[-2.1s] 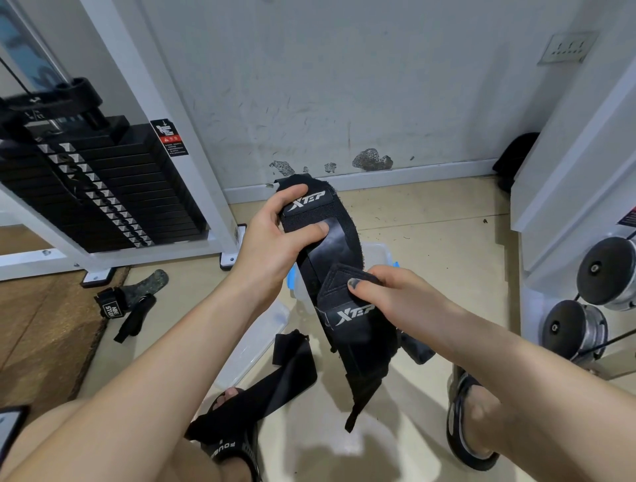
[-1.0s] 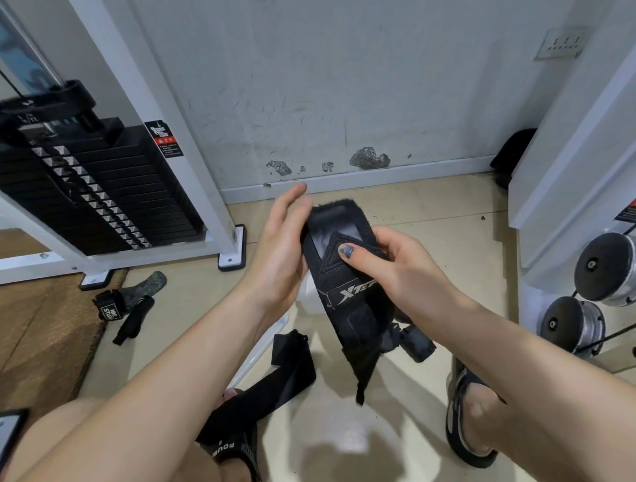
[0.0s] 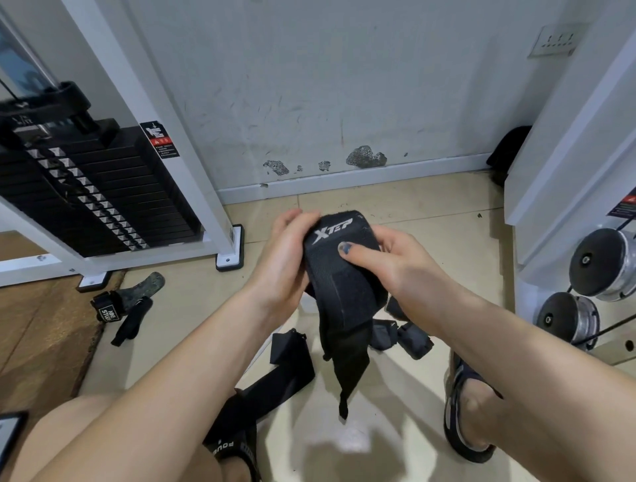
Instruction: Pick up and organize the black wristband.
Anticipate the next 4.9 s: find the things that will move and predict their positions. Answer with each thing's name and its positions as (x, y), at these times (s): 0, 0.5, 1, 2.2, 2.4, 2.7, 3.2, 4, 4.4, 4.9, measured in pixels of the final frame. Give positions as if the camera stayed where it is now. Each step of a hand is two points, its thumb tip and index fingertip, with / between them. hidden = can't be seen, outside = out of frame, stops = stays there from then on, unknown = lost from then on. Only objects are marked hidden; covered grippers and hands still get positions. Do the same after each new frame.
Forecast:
black XTEP wrist wraps: (344, 278) (335, 272) (338, 281) (345, 284) (359, 292) (354, 294) (332, 285) (333, 272) (339, 273) (347, 273)
left hand: (318, 211)/(320, 216) (309, 218)/(310, 204) (309, 215)/(300, 193) (348, 266)/(363, 257) (353, 277)/(364, 261) (348, 247)/(350, 240) (326, 239)/(321, 218) (325, 224)/(323, 231) (324, 212)/(326, 227) (340, 219)/(328, 209)
right hand: (344, 247)/(335, 246) (338, 245)/(335, 252) (334, 245)/(324, 239) (351, 240)/(357, 214) (368, 230)/(370, 204) (361, 231)/(357, 225) (354, 222)/(348, 218) (359, 222)/(357, 212) (353, 202)/(348, 205) (362, 199)/(365, 207)

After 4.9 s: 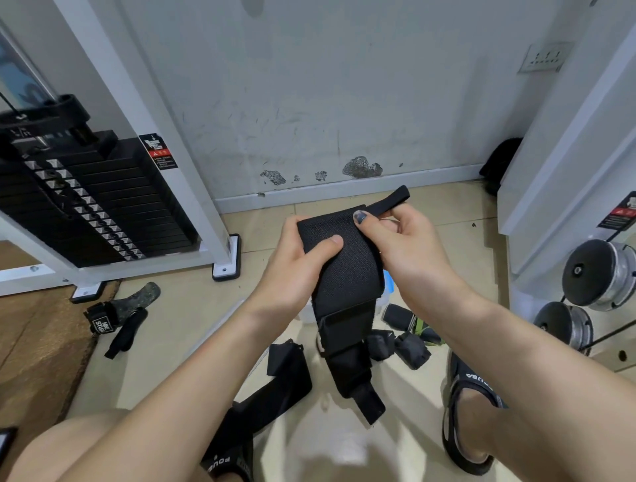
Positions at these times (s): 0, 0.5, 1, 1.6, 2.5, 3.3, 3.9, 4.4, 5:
black XTEP wrist wraps: (346, 286) (336, 287) (334, 274) (338, 284) (335, 281) (337, 276) (332, 282) (349, 278) (329, 285)
left hand: (339, 233)/(327, 223) (322, 228)/(334, 226) (314, 228)/(325, 220) (329, 214)/(328, 214) (329, 224)/(329, 213) (337, 233)/(329, 211) (335, 233)/(331, 215) (339, 232)/(332, 220) (328, 227)/(325, 217)
right hand: (360, 214)/(363, 222) (347, 217)/(337, 210) (375, 201)/(343, 195) (347, 227)/(349, 206) (346, 227)/(347, 212) (347, 229)/(351, 214) (349, 222)/(338, 224) (349, 233)/(345, 215) (345, 233)/(338, 213)

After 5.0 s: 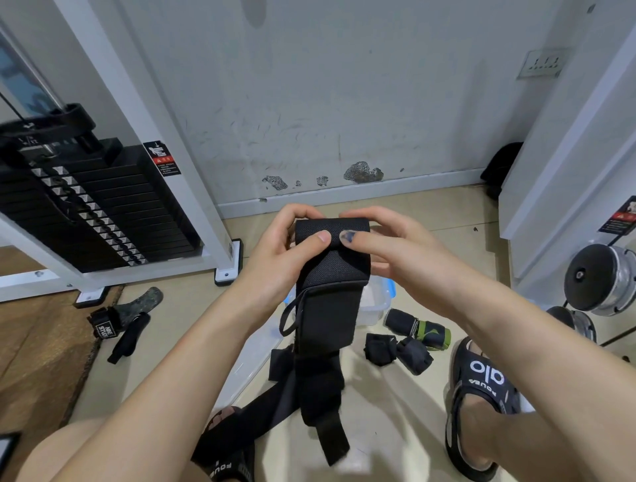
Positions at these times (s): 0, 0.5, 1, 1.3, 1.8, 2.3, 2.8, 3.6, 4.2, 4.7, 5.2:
black XTEP wrist wraps: (330, 290) (351, 272) (338, 287) (340, 287) (352, 269) (341, 284) (343, 289) (354, 280) (348, 283) (337, 282) (337, 282)
left hand: (328, 233)/(325, 223) (331, 231)/(339, 221) (340, 238)/(334, 218) (342, 253)/(332, 227) (295, 241)/(311, 245) (320, 215)/(338, 218) (325, 241)/(333, 225) (309, 241)/(322, 235) (338, 245)/(320, 224) (328, 250)/(326, 216) (330, 250)/(335, 218)
right hand: (345, 239)/(339, 219) (355, 225)/(351, 210) (352, 230)/(349, 209) (350, 228)/(348, 209) (373, 212)/(372, 192) (351, 242)/(350, 217) (351, 226)/(344, 224) (360, 219)/(355, 212) (353, 227)/(350, 217) (343, 254)/(341, 220) (348, 253)/(342, 219)

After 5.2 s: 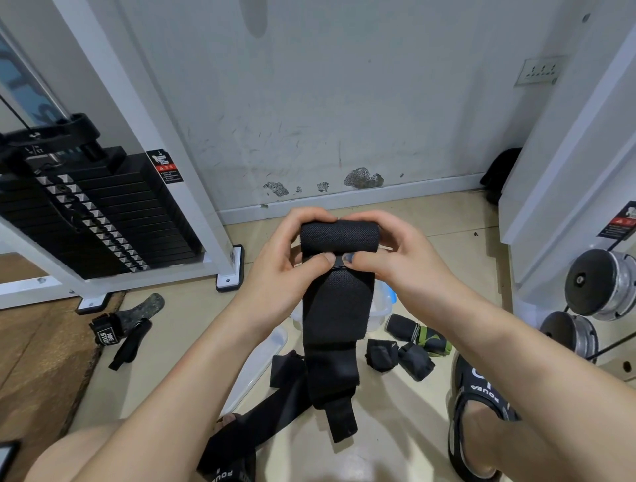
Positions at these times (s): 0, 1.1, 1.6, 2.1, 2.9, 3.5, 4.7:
left hand: (330, 257)/(336, 225) (335, 248)/(329, 215) (331, 226)/(341, 215) (337, 251)/(338, 221) (330, 236)/(333, 236) (338, 249)/(334, 231) (341, 241)/(338, 231)
right hand: (348, 260)/(342, 226) (349, 231)/(345, 215) (347, 252)/(350, 220) (348, 234)/(341, 231) (337, 255)/(341, 221) (386, 194)/(365, 206) (345, 231)/(347, 223)

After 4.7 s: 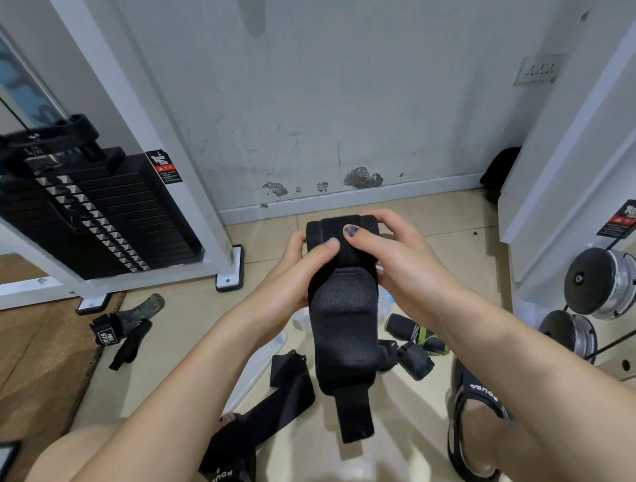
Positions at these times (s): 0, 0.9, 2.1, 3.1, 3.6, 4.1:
black XTEP wrist wraps: (343, 283) (334, 280) (335, 286) (337, 282) (340, 275) (329, 271)
left hand: (339, 241)/(336, 231) (333, 250)/(328, 224) (324, 222)/(329, 235) (324, 231)/(323, 229) (330, 219)/(357, 234) (321, 223)/(346, 238)
right hand: (342, 231)/(345, 223) (339, 228)/(333, 230) (335, 224)/(332, 229) (343, 210)/(329, 224) (345, 216)/(343, 224) (326, 266)/(329, 227)

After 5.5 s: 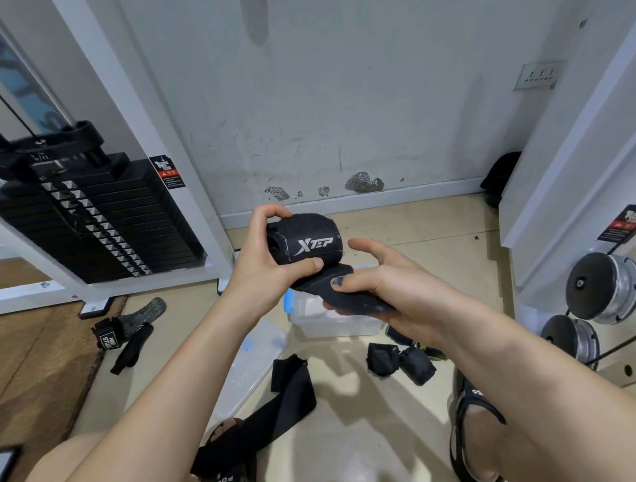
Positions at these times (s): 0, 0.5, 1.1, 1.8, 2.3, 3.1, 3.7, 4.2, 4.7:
black XTEP wrist wraps: (313, 251) (314, 252) (333, 268) (357, 283) (351, 285) (351, 305) (368, 344) (394, 388) (398, 389)
plain black wrist wrap: (272, 417) (272, 417) (272, 417) (272, 417) (272, 417) (272, 417) (272, 417) (272, 417) (279, 400)
left hand: (320, 264)/(293, 219) (318, 264)/(317, 226) (337, 256)/(338, 251) (367, 284)/(352, 274) (363, 296)/(339, 248) (369, 294)/(364, 272) (365, 305)/(373, 315) (311, 399)/(302, 390) (298, 424)/(280, 395)
right hand: (336, 289)/(344, 240) (352, 270)/(352, 240) (352, 258)/(355, 230) (362, 226)/(360, 227) (348, 241)/(351, 245) (367, 269)/(347, 271) (369, 312)/(357, 324) (390, 368)/(397, 378) (412, 375)/(406, 399)

